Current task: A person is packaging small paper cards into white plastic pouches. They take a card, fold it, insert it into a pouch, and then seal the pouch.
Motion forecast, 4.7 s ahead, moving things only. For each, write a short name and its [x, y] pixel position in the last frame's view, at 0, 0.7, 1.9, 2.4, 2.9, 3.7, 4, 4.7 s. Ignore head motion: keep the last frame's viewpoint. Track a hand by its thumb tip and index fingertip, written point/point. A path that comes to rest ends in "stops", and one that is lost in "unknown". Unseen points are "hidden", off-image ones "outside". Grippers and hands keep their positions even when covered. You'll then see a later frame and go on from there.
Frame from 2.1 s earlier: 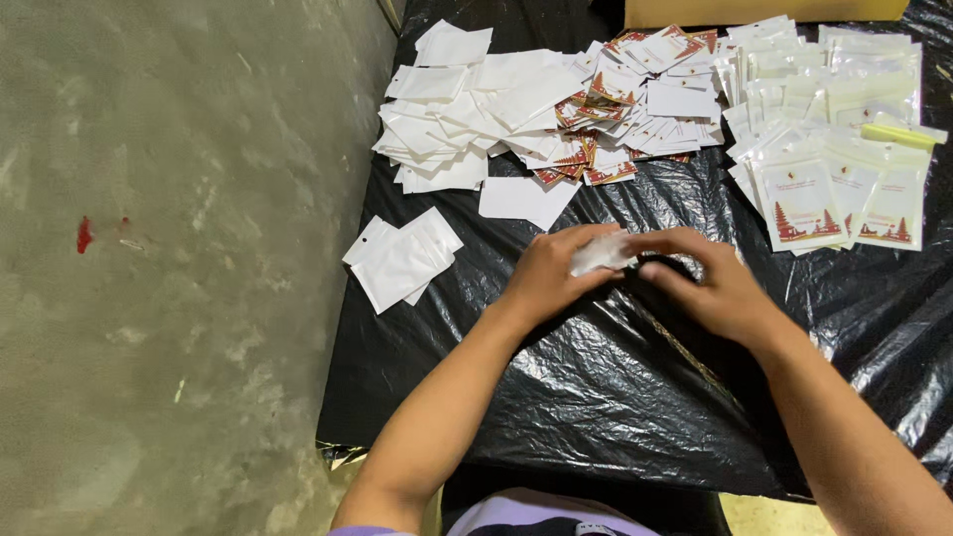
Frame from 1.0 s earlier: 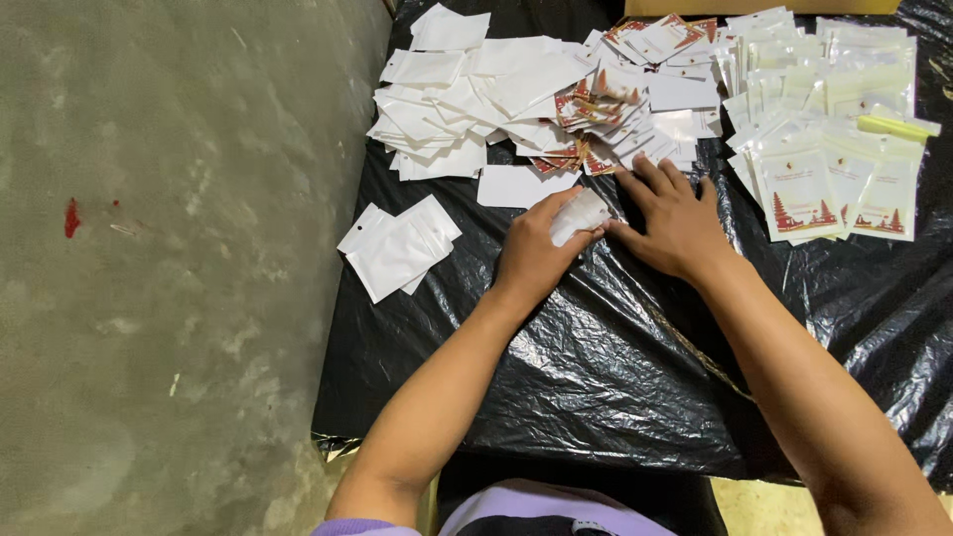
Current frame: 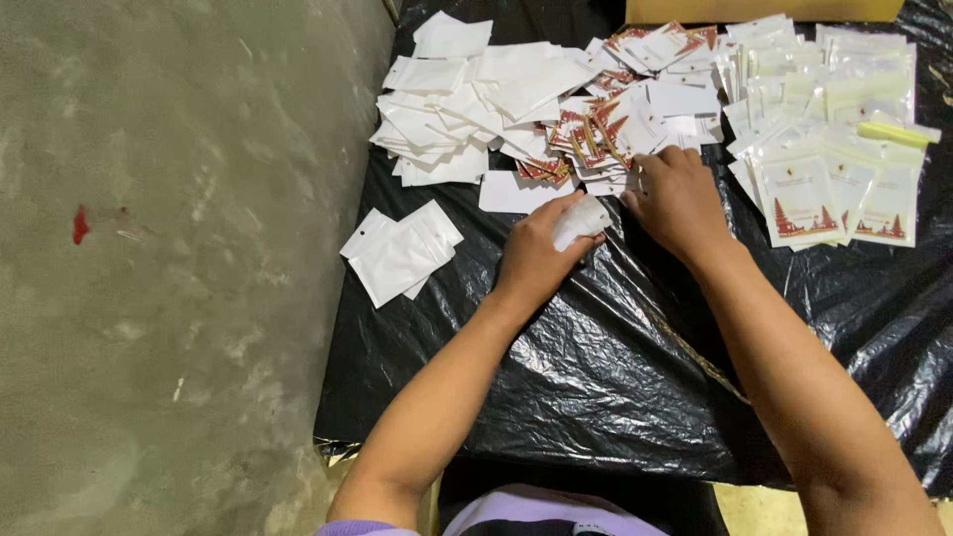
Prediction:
white plastic pouch: [579, 223] [578, 223] [580, 236] [582, 248] [577, 251] [570, 241] [573, 237] [583, 232]
printed paper card: hidden [639, 153] [641, 225] [633, 233] [622, 241] [607, 225] [600, 227] [593, 231]
left hand: [594, 241]/[582, 198] [592, 242]/[581, 195] [599, 258]/[593, 200] [603, 282]/[603, 208] [604, 282]/[601, 209] [605, 264]/[588, 189] [610, 261]/[590, 188] [614, 258]/[594, 187]
right hand: [626, 196]/[638, 163] [658, 192]/[643, 135] [644, 247]/[631, 210] [636, 256]/[619, 212] [625, 258]/[607, 216] [654, 211]/[645, 209] [648, 214]/[637, 209] [636, 226]/[622, 213]

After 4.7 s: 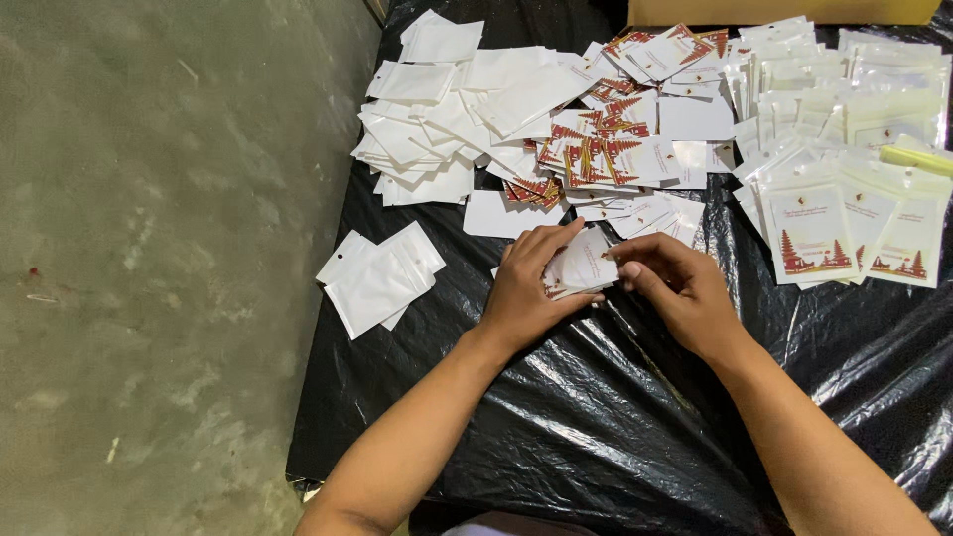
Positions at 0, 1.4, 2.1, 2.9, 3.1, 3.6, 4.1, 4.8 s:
white plastic pouch: [569, 270] [600, 313] [596, 314] [577, 278] [801, 163] [826, 196] [810, 189] [803, 188]
printed paper card: [581, 266] [597, 320] [595, 325] [580, 289] [798, 175] [824, 205] [807, 198] [801, 197]
left hand: [602, 298]/[582, 221] [599, 272]/[603, 268] [597, 267]/[588, 283] [529, 252]/[553, 245] [530, 251]/[535, 210] [538, 252]/[547, 220] [542, 250]/[551, 227] [499, 225]/[467, 198]
right hand: [628, 263]/[613, 247] [640, 278]/[614, 270] [603, 274]/[608, 291] [597, 302]/[617, 224] [812, 220]/[839, 143] [823, 206]/[825, 185] [738, 225]/[818, 174] [740, 220]/[812, 179]

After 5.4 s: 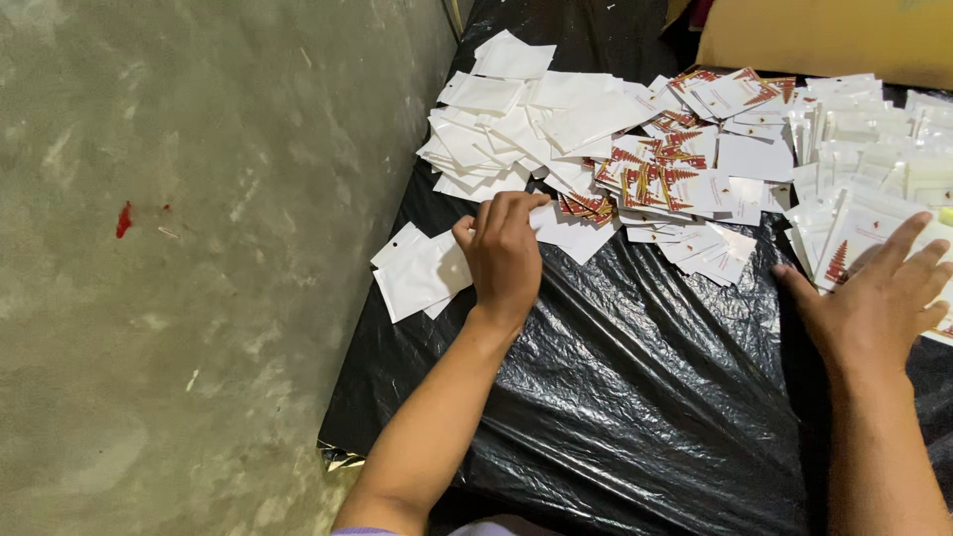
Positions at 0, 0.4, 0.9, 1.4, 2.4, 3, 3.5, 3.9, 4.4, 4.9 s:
white plastic pouch: [484, 185] [661, 271] [648, 288] [625, 294] [623, 302] [625, 294] [626, 299] [629, 292] stops
left hand: [517, 221]/[543, 198] [607, 296]/[628, 306] [578, 275]/[615, 275] [658, 340]/[664, 255] [652, 346]/[658, 267] [650, 323]/[653, 265] [651, 332]/[655, 273] [649, 321]/[652, 267] stops
right hand: [779, 270]/[932, 218] [784, 239]/[794, 225] [704, 284]/[700, 284] [663, 298]/[661, 299] [660, 297]/[658, 300] [674, 313]/[652, 294] [654, 327]/[646, 313] [690, 291]/[693, 249] [696, 289]/[726, 280] [706, 292]/[750, 236]

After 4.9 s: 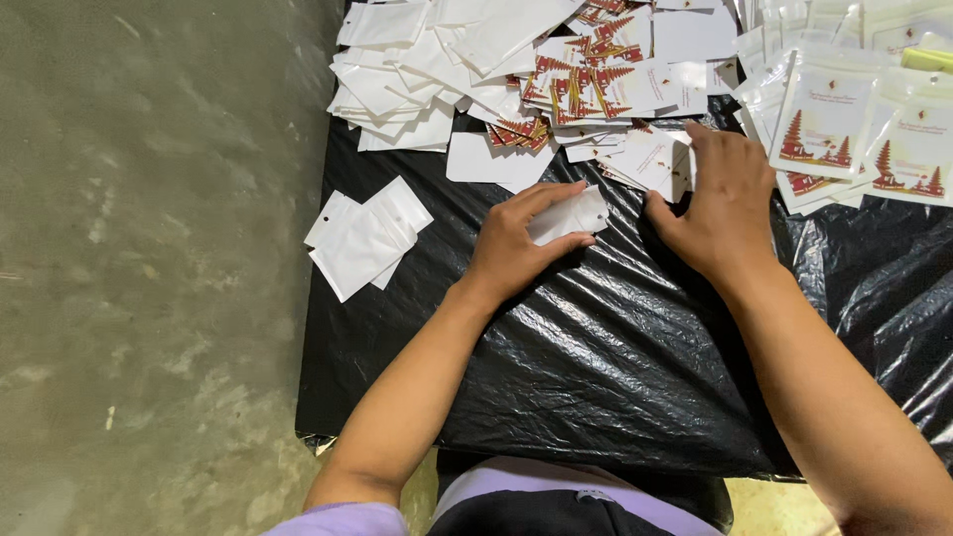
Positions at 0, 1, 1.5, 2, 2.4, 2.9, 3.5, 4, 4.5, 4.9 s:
printed paper card: [655, 164] [645, 163] [659, 164] [648, 171] [651, 172] [626, 206] [606, 222] [591, 204] [581, 213] [576, 221]
left hand: [592, 242]/[586, 188] [593, 237]/[586, 185] [587, 241]/[585, 191] [582, 241]/[582, 192] [583, 239]/[579, 187] [594, 243]/[593, 180] [596, 263]/[600, 199] [597, 245]/[579, 167] [607, 246]/[591, 163] [602, 244]/[594, 167]
right hand: [655, 199]/[691, 128] [647, 200]/[686, 132] [657, 192]/[700, 126] [649, 205]/[687, 148] [646, 205]/[663, 150] [637, 226]/[621, 191] [619, 239]/[604, 181] [635, 186]/[635, 175] [632, 186]/[621, 179] [608, 204]/[593, 200]

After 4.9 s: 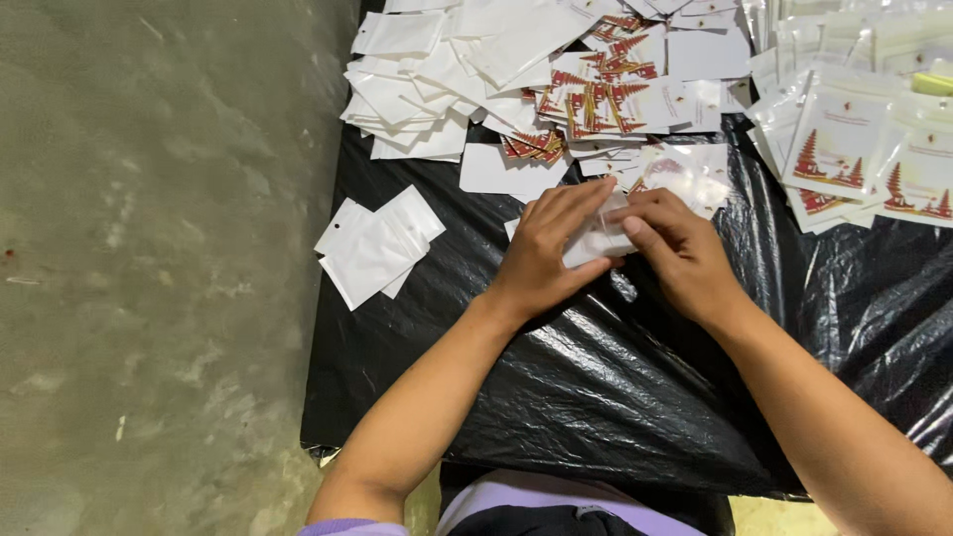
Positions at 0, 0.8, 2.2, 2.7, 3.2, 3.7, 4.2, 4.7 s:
white plastic pouch: [587, 235] [592, 256] [610, 271] [616, 201] [919, 144] [908, 146] [900, 141] [925, 148]
printed paper card: [593, 237] [592, 263] [609, 282] [617, 212] [915, 155] [906, 154] [899, 150] [922, 160]
left hand: [617, 261]/[613, 185] [620, 261]/[614, 177] [576, 215]/[589, 233] [527, 196]/[533, 163] [539, 200]/[545, 162] [518, 198]/[498, 163] [495, 187]/[462, 161] [462, 176]/[477, 146]
right hand: [625, 221]/[609, 217] [613, 240]/[596, 221] [645, 209]/[628, 241] [646, 215]/[673, 170] outside/[952, 120] [881, 186]/[895, 133] [840, 218]/[870, 180] [840, 192]/[896, 143]

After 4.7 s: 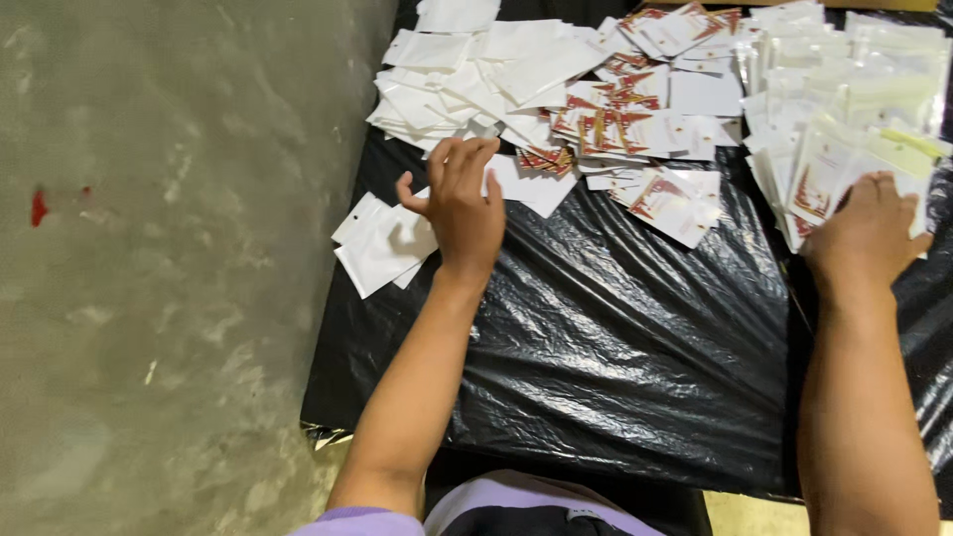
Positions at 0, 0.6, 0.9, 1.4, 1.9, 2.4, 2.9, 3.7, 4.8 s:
white plastic pouch: [454, 140] [555, 165] [583, 180] [601, 222] [593, 253] [588, 254] [588, 258] [597, 249] [582, 236]
printed paper card: [672, 208] [672, 208] [672, 208] [672, 208] [672, 208] [672, 208] [672, 208] [672, 208] [654, 225]
left hand: [481, 175]/[498, 147] [530, 183]/[525, 183] [551, 186]/[543, 193] [626, 267]/[594, 173] [628, 312]/[620, 205] [624, 285]/[614, 218] [597, 237]/[609, 238] [605, 277]/[612, 215] [609, 267]/[598, 199]
right hand: [816, 222]/[865, 182] [857, 187]/[913, 139] [668, 204]/[662, 189] [632, 229]/[636, 239] [617, 246]/[621, 256] [625, 232]/[628, 225] [612, 267]/[617, 259] [625, 232]/[636, 220] [651, 251]/[657, 210]

